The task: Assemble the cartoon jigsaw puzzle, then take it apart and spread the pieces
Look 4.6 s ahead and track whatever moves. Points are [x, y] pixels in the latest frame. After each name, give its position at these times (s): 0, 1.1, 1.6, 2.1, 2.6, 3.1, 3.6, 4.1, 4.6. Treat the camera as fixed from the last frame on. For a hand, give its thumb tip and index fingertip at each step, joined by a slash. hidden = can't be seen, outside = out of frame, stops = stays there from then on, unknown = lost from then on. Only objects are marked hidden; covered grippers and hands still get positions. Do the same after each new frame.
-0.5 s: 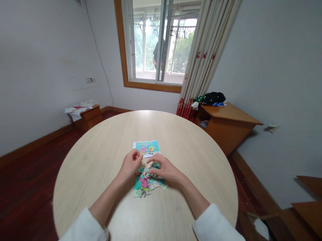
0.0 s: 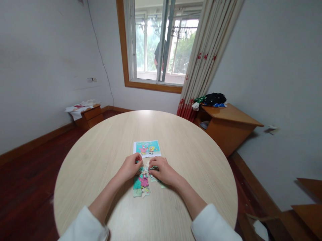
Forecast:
colorful jigsaw puzzle pieces: [146, 177] [147, 175] [147, 175] [148, 174] [148, 174] [143, 178] [144, 176] [146, 175] [151, 171]
left hand: [142, 162]/[141, 163] [151, 160]/[148, 163] [149, 159]/[147, 161] [149, 158]/[145, 161] [147, 156]/[143, 160] [143, 154]/[140, 159] [143, 156]/[140, 161] [147, 160]/[143, 162] [151, 160]/[148, 162]
right hand: [149, 172]/[147, 171] [150, 160]/[146, 153] [147, 162]/[146, 153] [148, 161]/[151, 161] [150, 158]/[154, 164] [143, 176]/[146, 171] [143, 185]/[142, 175] [146, 170]/[148, 170] [150, 159]/[153, 160]

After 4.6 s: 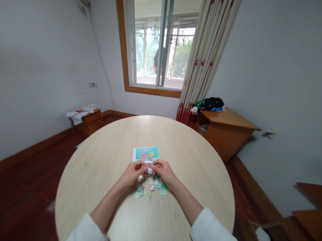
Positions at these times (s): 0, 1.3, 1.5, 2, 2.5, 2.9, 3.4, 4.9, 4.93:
left hand: [150, 167]/[147, 169] [147, 163]/[144, 171] [149, 165]/[146, 173] [149, 165]/[146, 169] [148, 165]/[146, 169] [147, 165]/[146, 168] [145, 162]/[141, 169] [131, 157]/[131, 158] [131, 157]/[132, 157]
right hand: [149, 166]/[151, 167] [149, 171]/[153, 174] [148, 168]/[151, 173] [147, 170]/[150, 175] [148, 169]/[148, 174] [150, 166]/[152, 173] [152, 163]/[158, 173] [155, 169]/[154, 165] [155, 172]/[153, 164]

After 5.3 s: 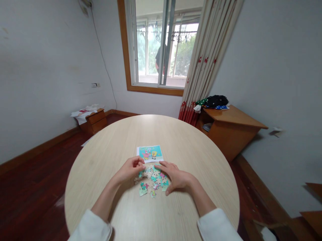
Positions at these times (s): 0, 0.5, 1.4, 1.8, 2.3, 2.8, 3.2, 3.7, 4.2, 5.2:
left hand: [147, 168]/[143, 167] [143, 192]/[144, 184] [145, 175]/[146, 175] [147, 171]/[149, 170] [143, 169]/[145, 171] [144, 172]/[147, 173] [148, 170]/[149, 171] [152, 171]/[150, 172] [153, 173]/[153, 174] [151, 166]/[147, 169]
right hand: [166, 197]/[154, 166] [161, 180]/[156, 165] [161, 175]/[161, 167] [162, 178]/[161, 168] [162, 178]/[159, 168] [159, 169]/[161, 173] [157, 166]/[162, 173] [156, 171]/[159, 177] [152, 175]/[155, 181] [151, 171]/[151, 174]

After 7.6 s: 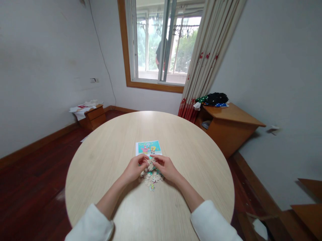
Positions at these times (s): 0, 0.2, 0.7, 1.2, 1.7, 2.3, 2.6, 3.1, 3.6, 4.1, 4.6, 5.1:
left hand: [150, 163]/[150, 161] [150, 163]/[149, 161] [151, 166]/[151, 163] [148, 162]/[148, 165] [146, 160]/[147, 162] [150, 164]/[150, 164] [152, 168]/[153, 165] [155, 169]/[154, 160] [154, 167]/[155, 157] [154, 166]/[156, 158] [154, 164]/[154, 156] [147, 160]/[149, 159]
right hand: [152, 162]/[148, 156] [152, 162]/[150, 156] [154, 160]/[152, 157] [155, 159]/[152, 160] [159, 178]/[156, 168] [156, 167]/[154, 163] [153, 164]/[150, 162] [151, 163]/[151, 161] [151, 161]/[152, 159] stops

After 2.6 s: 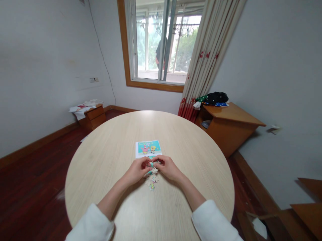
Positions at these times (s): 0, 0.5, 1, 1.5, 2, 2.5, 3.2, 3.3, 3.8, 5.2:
left hand: [152, 168]/[153, 165] [155, 169]/[154, 160] [154, 167]/[155, 157] [154, 166]/[156, 157] [154, 164]/[154, 156] [147, 160]/[149, 159] [144, 159]/[146, 160] [144, 159]/[147, 160] [149, 163]/[150, 163] [150, 160]/[145, 167]
right hand: [153, 164]/[150, 162] [151, 163]/[151, 161] [151, 161]/[152, 159] [152, 161]/[152, 159] [152, 160]/[153, 158] [153, 161]/[152, 160] [151, 171]/[149, 165] [150, 171]/[149, 167] [154, 158]/[153, 163] [157, 155]/[154, 154]

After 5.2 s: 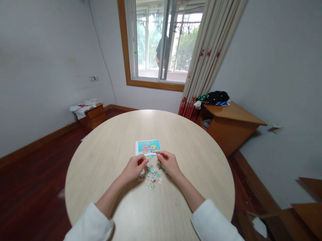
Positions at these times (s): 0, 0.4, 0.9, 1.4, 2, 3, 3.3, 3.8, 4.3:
colorful jigsaw puzzle pieces: [152, 172] [151, 172] [151, 173] [148, 173] [150, 175] [141, 171] [143, 171] [148, 172] [151, 171]
cartoon reference picture sheet: [148, 148] [149, 148] [149, 145] [149, 144] [149, 144] [143, 142] stops
left hand: [149, 159]/[145, 166] [143, 156]/[141, 163] [141, 160]/[143, 159] [142, 160]/[145, 156] [142, 157]/[145, 154] [137, 151]/[140, 151] [138, 151]/[140, 153] [137, 150]/[139, 153] [140, 195]/[138, 163]
right hand: [157, 154]/[154, 153] [160, 158]/[156, 159] [159, 159]/[154, 154] [150, 164]/[144, 163] [154, 157]/[151, 153] [139, 176]/[139, 165] [143, 169]/[143, 167] [149, 159]/[145, 158] [159, 188]/[160, 154]

